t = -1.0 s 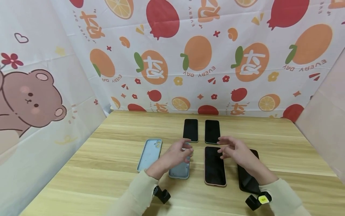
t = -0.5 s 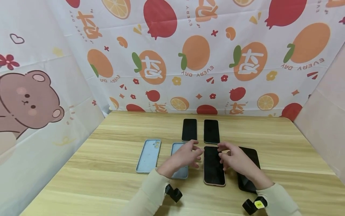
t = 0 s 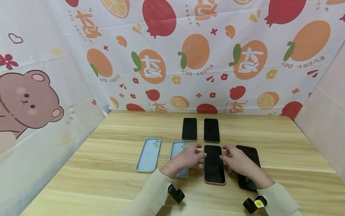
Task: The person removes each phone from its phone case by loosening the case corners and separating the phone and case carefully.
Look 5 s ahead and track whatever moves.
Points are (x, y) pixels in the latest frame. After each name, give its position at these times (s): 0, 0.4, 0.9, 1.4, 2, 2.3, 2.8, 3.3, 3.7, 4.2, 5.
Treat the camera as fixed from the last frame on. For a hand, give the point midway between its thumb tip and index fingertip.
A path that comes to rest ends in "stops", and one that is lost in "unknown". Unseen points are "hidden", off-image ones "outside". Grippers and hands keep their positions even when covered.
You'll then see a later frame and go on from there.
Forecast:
black-screen phone with blue edges: (214, 164) (214, 163) (215, 163) (212, 164) (211, 161) (211, 162) (212, 162) (212, 161) (216, 159) (215, 159) (211, 154)
pink phone case: (214, 165) (214, 165) (214, 164) (212, 165) (211, 162) (211, 162) (212, 162) (212, 162) (216, 160) (215, 159) (211, 156)
left hand: (196, 152) (197, 152) (200, 151) (201, 155) (201, 151) (203, 151) (203, 150) (204, 150) (203, 153) (202, 153) (198, 151)
right hand: (212, 153) (210, 154) (209, 154) (207, 154) (212, 144) (212, 144) (213, 142) (214, 141) (219, 138) (219, 139) (210, 150)

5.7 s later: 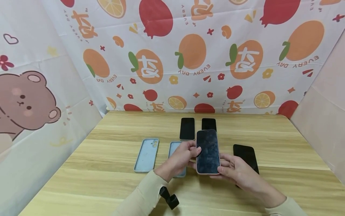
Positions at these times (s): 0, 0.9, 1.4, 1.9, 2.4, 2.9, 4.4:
black-screen phone with blue edges: (208, 152) (207, 151) (207, 151) (207, 150) (207, 149) (208, 150) (228, 135)
pink phone case: (208, 152) (208, 152) (207, 152) (206, 153) (205, 152) (204, 154) (201, 155)
right hand: (205, 162) (205, 161) (207, 157) (208, 154) (208, 157) (207, 154) (228, 138)

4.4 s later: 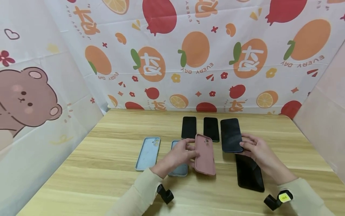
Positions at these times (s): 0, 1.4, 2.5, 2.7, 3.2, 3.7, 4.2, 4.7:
pink phone case: (205, 155) (209, 163) (212, 164) stops
left hand: (189, 146) (195, 156) (202, 152) (209, 151) (226, 156) (230, 159) (230, 159) (233, 161)
right hand: (231, 138) (232, 132) (244, 136) (247, 140) (248, 151) (246, 156) (244, 158) (239, 158)

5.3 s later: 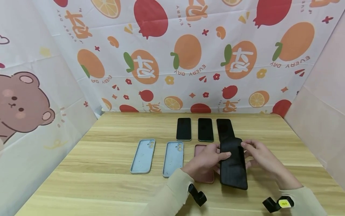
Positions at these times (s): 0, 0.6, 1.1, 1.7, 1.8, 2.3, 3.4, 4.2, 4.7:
large black phone: (233, 163) (231, 165) (230, 164) (229, 163) (229, 163) (227, 160) (215, 143) stops
black phone case: (233, 164) (231, 165) (230, 164) (229, 163) (229, 164) (227, 160) (215, 144) stops
left hand: (222, 153) (220, 154) (220, 152) (218, 151) (218, 151) (216, 148) (202, 136) stops
right hand: (232, 143) (234, 143) (237, 141) (232, 142) (231, 140) (229, 139) (214, 156) stops

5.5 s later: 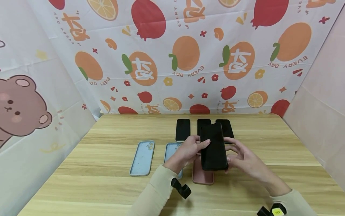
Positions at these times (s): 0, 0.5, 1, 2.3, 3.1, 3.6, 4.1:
large black phone: (213, 147) (215, 149) (218, 149) (237, 141) (251, 137) (251, 136) hidden
black phone case: (213, 148) (215, 150) (217, 151) (223, 151) (232, 166) (233, 168) hidden
left hand: (200, 141) (200, 141) (204, 144) (207, 143) (217, 153) (220, 159) unknown
right hand: (215, 148) (217, 151) (217, 150) (239, 143) (251, 137) (250, 136) unknown

